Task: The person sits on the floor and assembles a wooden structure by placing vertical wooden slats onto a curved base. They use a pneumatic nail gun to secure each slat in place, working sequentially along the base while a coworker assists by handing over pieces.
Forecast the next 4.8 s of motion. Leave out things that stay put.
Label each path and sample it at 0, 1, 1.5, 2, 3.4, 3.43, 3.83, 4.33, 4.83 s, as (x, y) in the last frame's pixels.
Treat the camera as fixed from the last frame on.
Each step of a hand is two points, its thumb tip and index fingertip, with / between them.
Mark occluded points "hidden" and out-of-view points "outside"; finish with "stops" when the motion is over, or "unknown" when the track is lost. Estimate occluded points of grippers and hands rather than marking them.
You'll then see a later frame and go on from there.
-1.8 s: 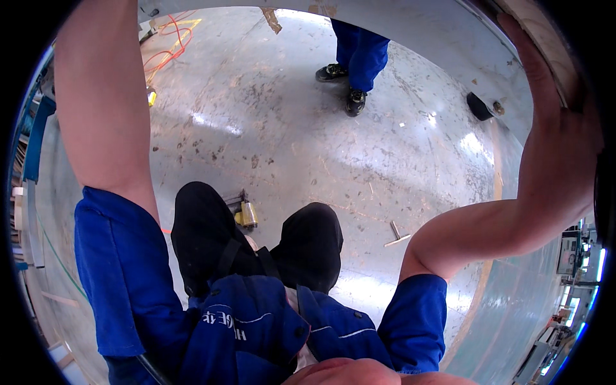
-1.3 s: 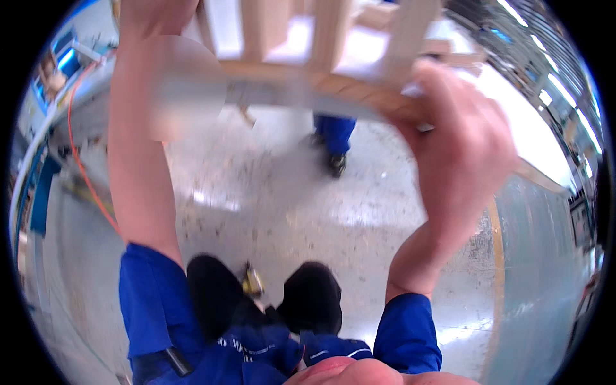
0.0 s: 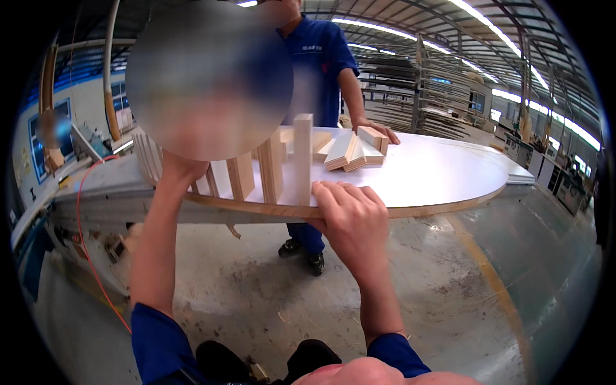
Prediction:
left hand: (214, 106)/(222, 114) (214, 112)/(218, 121) (213, 111)/(218, 121) (213, 111)/(217, 121) (205, 116)/(211, 108) (198, 121)/(203, 107) (221, 115)/(225, 121) stops
right hand: (322, 206)/(326, 192) (323, 205)/(329, 196) (323, 204)/(329, 196) (327, 203)/(329, 195) (314, 213)/(327, 188) (311, 214)/(325, 190) (311, 212)/(326, 190) (314, 212)/(325, 188) (308, 211)/(324, 188)

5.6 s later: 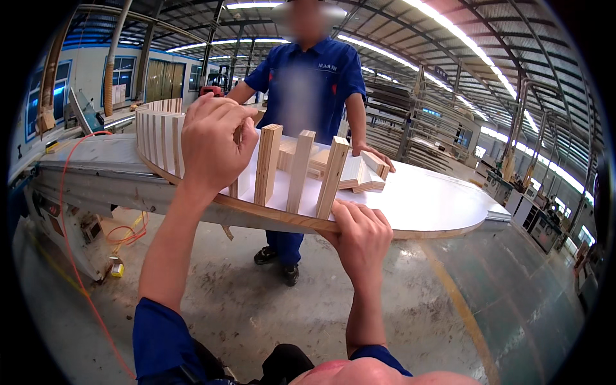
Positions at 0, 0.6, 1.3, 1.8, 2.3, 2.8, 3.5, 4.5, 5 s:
right hand: (319, 225)/(336, 205) (315, 224)/(336, 213) (317, 217)/(331, 207) (325, 230)/(335, 223) (325, 228)/(334, 223) (328, 212)/(335, 208) (314, 224)/(335, 204) (464, 255)/(469, 246) (504, 286)/(502, 285)

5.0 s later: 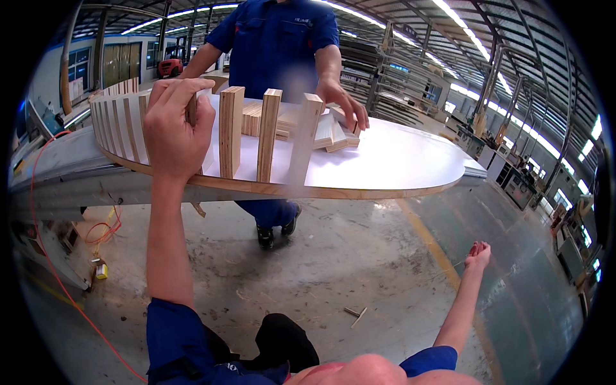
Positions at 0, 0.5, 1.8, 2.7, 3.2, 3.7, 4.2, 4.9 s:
left hand: (203, 98)/(211, 85) (206, 97)/(215, 84) (203, 95)/(215, 84) (203, 94)/(214, 84) (206, 91)/(215, 85) (136, 90)/(99, 49) unknown
right hand: (486, 243)/(484, 242) (483, 228)/(482, 227) (486, 220)/(485, 216) (469, 215)/(466, 211) (465, 214)/(467, 207) (378, 180)/(380, 171) (383, 178)/(383, 173) (379, 177)/(377, 173)

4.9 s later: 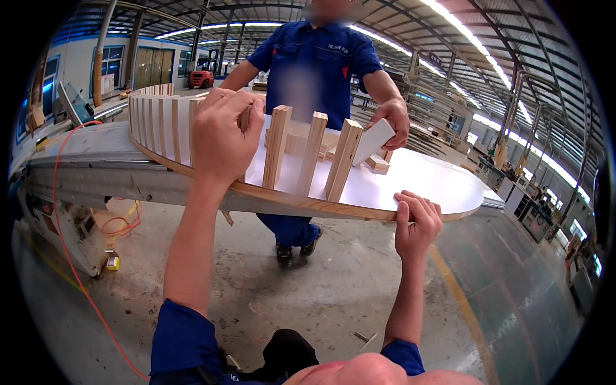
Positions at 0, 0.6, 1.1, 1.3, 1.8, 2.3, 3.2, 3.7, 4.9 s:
right hand: (402, 201)/(400, 198) (362, 240)/(363, 220) (359, 212)/(368, 194) (420, 209)/(405, 186) (393, 202)/(395, 193) (382, 217)/(385, 199) (470, 130)/(466, 114) (450, 154)/(445, 136) (444, 181)/(448, 175)

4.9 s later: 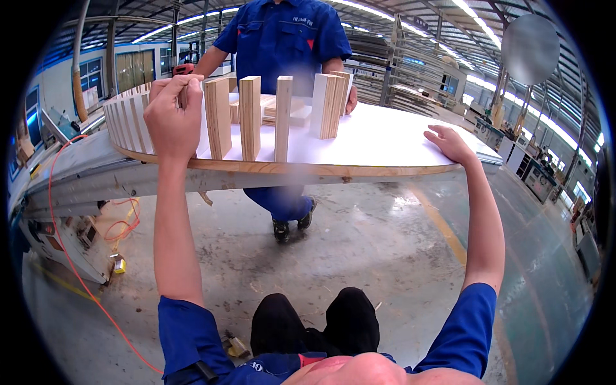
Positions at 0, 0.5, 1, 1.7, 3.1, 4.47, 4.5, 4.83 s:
right hand: (426, 133)/(431, 127) (429, 134)/(431, 133) (429, 134)/(430, 133) (430, 136)/(432, 135) (429, 135)/(431, 135) (444, 129)/(445, 125) stops

